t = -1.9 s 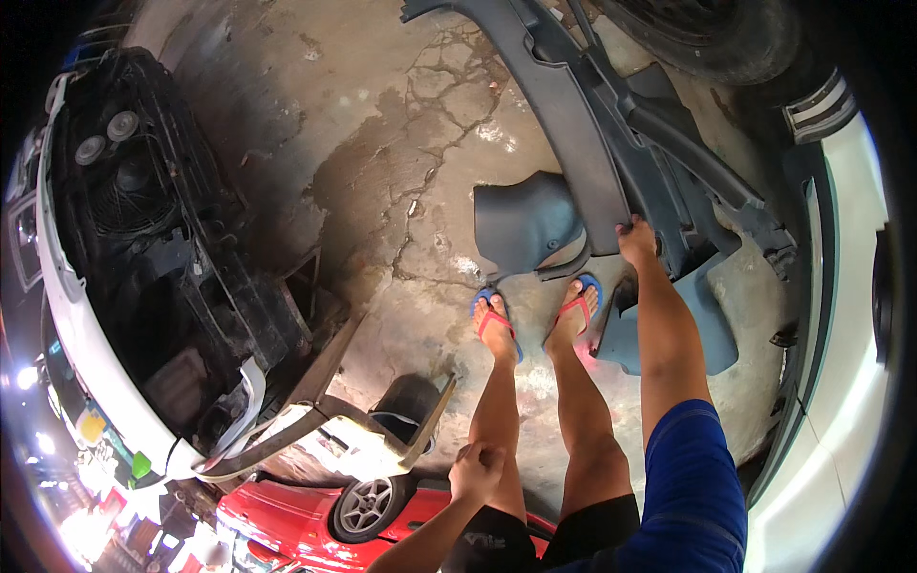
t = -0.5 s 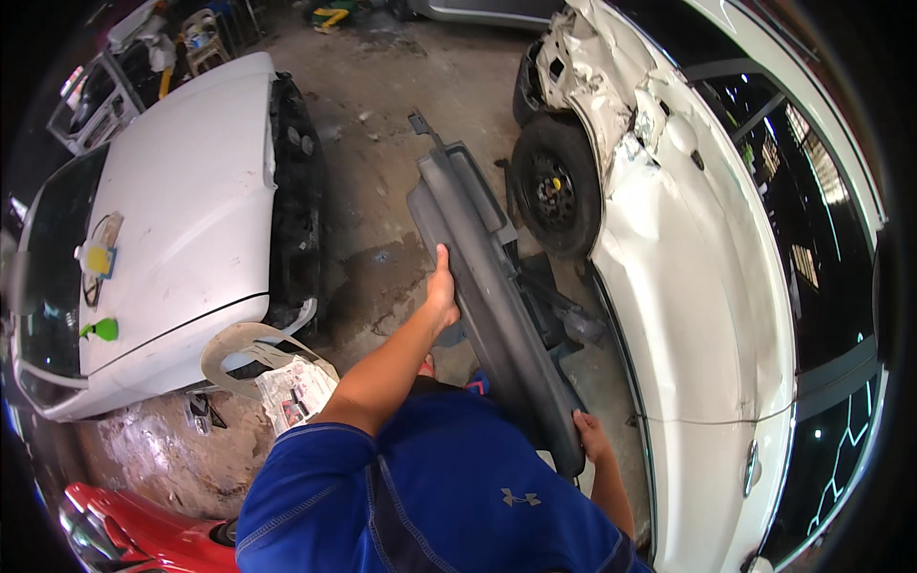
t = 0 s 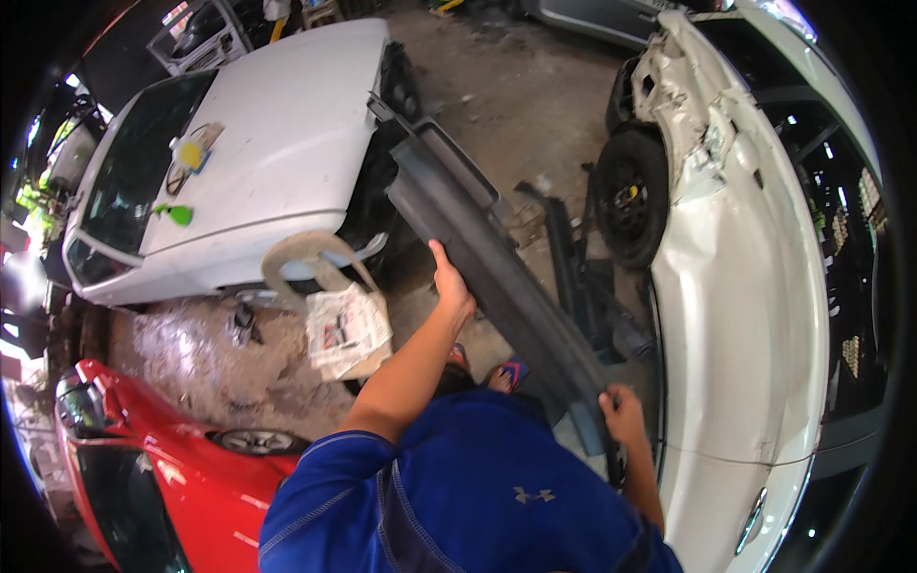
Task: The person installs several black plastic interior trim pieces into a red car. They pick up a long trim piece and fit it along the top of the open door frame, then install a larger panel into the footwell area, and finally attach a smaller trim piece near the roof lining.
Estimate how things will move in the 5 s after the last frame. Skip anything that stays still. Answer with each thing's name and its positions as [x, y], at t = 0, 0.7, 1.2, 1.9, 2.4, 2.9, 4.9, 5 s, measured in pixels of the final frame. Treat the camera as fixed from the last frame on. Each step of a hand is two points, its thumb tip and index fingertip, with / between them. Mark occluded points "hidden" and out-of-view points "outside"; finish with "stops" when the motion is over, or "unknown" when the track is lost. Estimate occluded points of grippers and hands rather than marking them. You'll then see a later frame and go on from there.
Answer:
long black door sill trim: [494, 272] [357, 389] [365, 405] [274, 497] [257, 543] [216, 486] [98, 316] [77, 331]
left hand: [429, 242]/[458, 243] [345, 401]/[339, 382] [345, 422]/[347, 402] [238, 528]/[249, 504] outside/[236, 555] [209, 530]/[204, 492] [115, 357]/[115, 355] [110, 353]/[110, 351]
right hand: [603, 399]/[611, 390] [473, 479]/[478, 465] [460, 445]/[463, 439] [404, 451]/[384, 434] [383, 471]/[368, 448] [379, 424]/[388, 420] unknown

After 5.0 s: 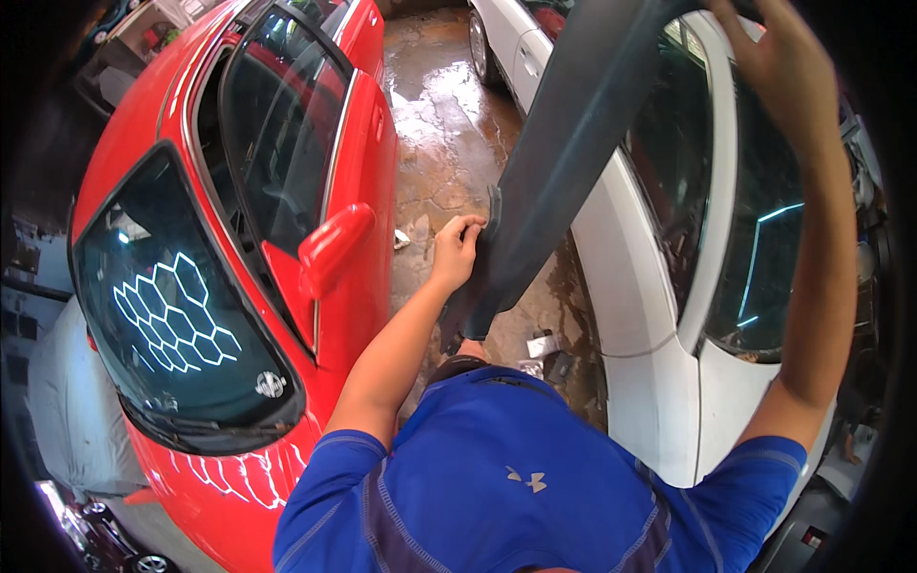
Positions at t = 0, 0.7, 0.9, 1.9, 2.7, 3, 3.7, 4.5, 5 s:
long black door sill trim: [559, 150] [434, 58] [424, 46] [400, 18] [377, 77] [373, 71] [367, 77] [391, 124] [359, 198]
red car front door: [341, 179] [341, 179] [341, 179] [322, 153] [406, 133] [456, 273] stops
left hand: [476, 225]/[480, 221] [394, 74]/[413, 81] [391, 57]/[403, 63] [284, 24]/[279, 27] outside/[357, 1] [367, 19]/[358, 30] [352, 88]/[354, 106] [378, 165]/[397, 174] [357, 232]/[374, 238]
right hand: [712, 7]/outside [457, 71]/[450, 81] [441, 51]/[435, 62] [407, 11]/[404, 19] [386, 60]/[386, 64] [381, 58]/[383, 63] [384, 56]/[382, 57] [427, 51]/[417, 60] [381, 114]/[374, 123]

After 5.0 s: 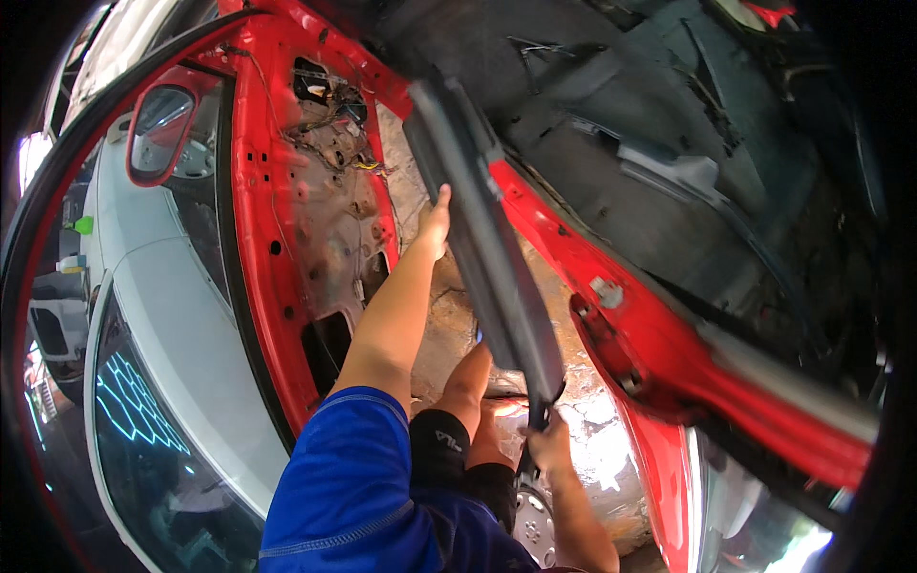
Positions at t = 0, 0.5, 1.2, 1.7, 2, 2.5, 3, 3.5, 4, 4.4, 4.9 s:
long black door sill trim: [484, 244] [477, 148] [490, 154] [495, 157] [489, 148] [491, 146] [570, 137] [630, 196] [681, 289] [673, 339] [686, 335]
left hand: [450, 186]/[444, 199] [463, 147]/[456, 146] [468, 154]/[462, 155] [472, 162]/[468, 163] [468, 141]/[456, 152] [451, 111]/[450, 129] [547, 122]/[548, 127] [659, 247]/[659, 240] [557, 230]/[552, 230] [470, 313]/[466, 310] [681, 329]/[696, 316]
right hand: [521, 430]/[541, 406] [567, 255]/[581, 242] [579, 226]/[590, 234] [582, 225]/[591, 230] [566, 216]/[589, 211] [562, 220]/[590, 207] [681, 261]/[684, 221] [657, 237]/[662, 197] [698, 327]/[695, 270] [697, 370]/[702, 330] [706, 369]/[712, 329]

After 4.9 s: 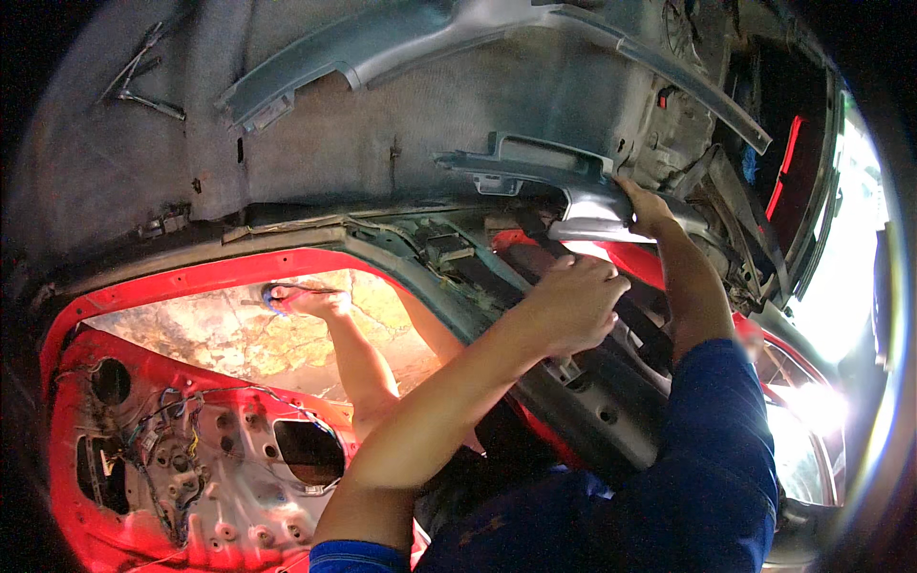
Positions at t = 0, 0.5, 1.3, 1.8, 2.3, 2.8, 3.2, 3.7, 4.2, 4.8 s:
long black door sill trim: [587, 198] [593, 227] [566, 226] [567, 227] outside outside outside outside hidden hidden
red car front door: [193, 480] [193, 480] [193, 480] [193, 480] [193, 480] [193, 480] [193, 480] [315, 570] [305, 472] [255, 482]
black seat belt: [609, 322] [544, 357] [509, 344] [460, 361] [534, 374] [534, 374] [534, 374] hidden hidden hidden
left hand: [605, 322]/[616, 281] [489, 320]/[492, 292] [430, 287]/[430, 262] [394, 321]/[393, 295] [406, 352]/[392, 332] [440, 472]/[435, 472] [410, 517]/[401, 513] outside/[406, 571] [507, 540]/[491, 536] [380, 490]/[383, 484]
right hand: [632, 226]/[616, 177] [642, 247]/[626, 200] [614, 250]/[600, 201] [627, 258]/[608, 201] [554, 37]/outside [337, 269]/[337, 239] [356, 432]/[340, 420] [508, 480]/[490, 471] [551, 553]/[545, 554] [495, 417]/[498, 403]

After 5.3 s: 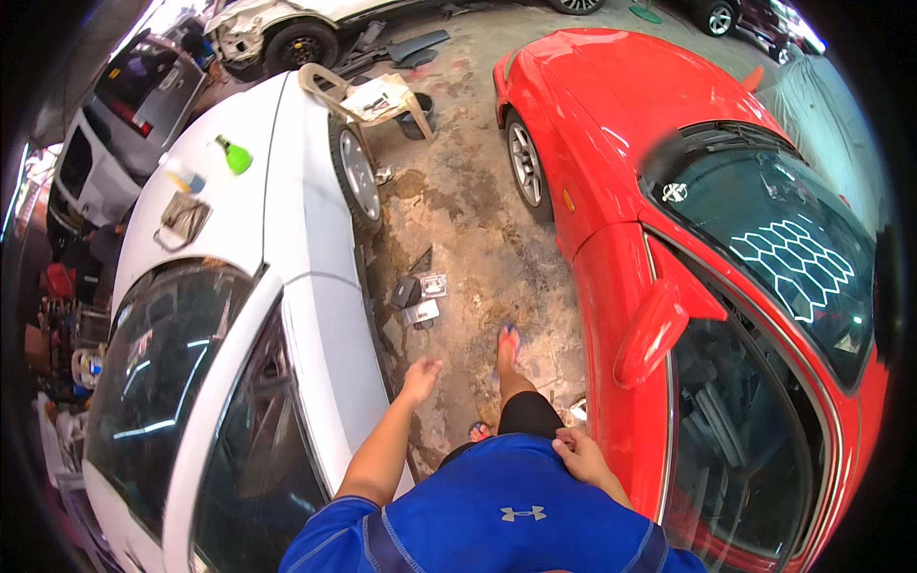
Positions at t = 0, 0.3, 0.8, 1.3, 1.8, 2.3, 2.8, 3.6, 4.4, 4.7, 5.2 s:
long black door sill trim: [358, 64] [358, 64] [358, 64] [358, 64] [358, 64] [358, 64] [358, 64] [371, 55] [326, 31] outside outside
black pillar trim panel with thin curved arm: hidden hidden [370, 57] [370, 57] [370, 57] [370, 57] [368, 67] [367, 63] [353, 27] [336, 5] [334, 4]
left hand: [439, 364]/[437, 364] [409, 297]/[405, 301] [398, 245]/[398, 254] [382, 65]/[383, 71] [416, 71]/[422, 84] [389, 39]/[391, 53] [395, 59]/[400, 68] [367, 64]/[368, 72] [348, 28]/[347, 35] outside/[327, 3] outside
right hand: [556, 441]/[558, 432] [527, 250]/[531, 242] [496, 106]/[501, 108] [510, 60]/[516, 64] [469, 12]/[470, 14] [403, 28]/[411, 33] [373, 44]/[365, 45] [371, 36]/[359, 43] outside outside outside

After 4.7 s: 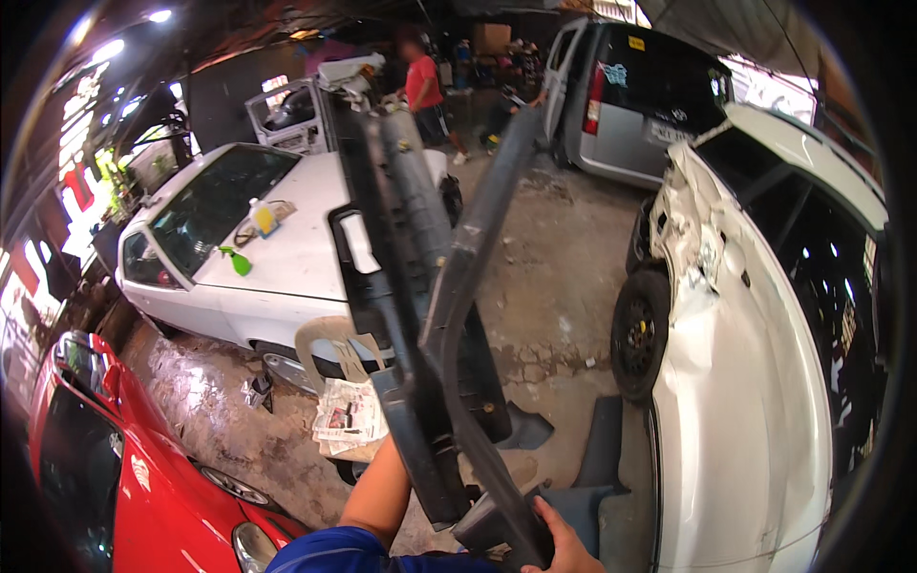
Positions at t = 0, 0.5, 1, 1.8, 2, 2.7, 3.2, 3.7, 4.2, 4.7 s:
long black door sill trim: [408, 308] [214, 349] [94, 448] [109, 403] [106, 384] [82, 337] [70, 325] [62, 348] [53, 363] [47, 391]
black pillar trim panel with thin curved arm: [456, 380] [347, 363] [180, 472] [208, 314] [204, 301] [166, 287] [119, 289] [109, 298] [100, 311] [88, 328]
left hand: [414, 368]/[431, 358] [227, 354]/[254, 328] [129, 439]/[146, 414] [104, 407]/[116, 389] [103, 393]/[112, 384] [79, 343]/[81, 341] [65, 348]/[64, 345] [50, 371]/[54, 376] [49, 386]/[51, 390] [48, 411]/[48, 416]
right hand: [509, 563]/[531, 500] [426, 521]/[391, 439] [229, 490]/[182, 444] [169, 358]/[178, 336] [158, 333]/[171, 314] [127, 316]/[138, 297] [104, 305]/[106, 281] [100, 309]/[103, 296] [96, 316]/[94, 306] [87, 331]/[84, 324]

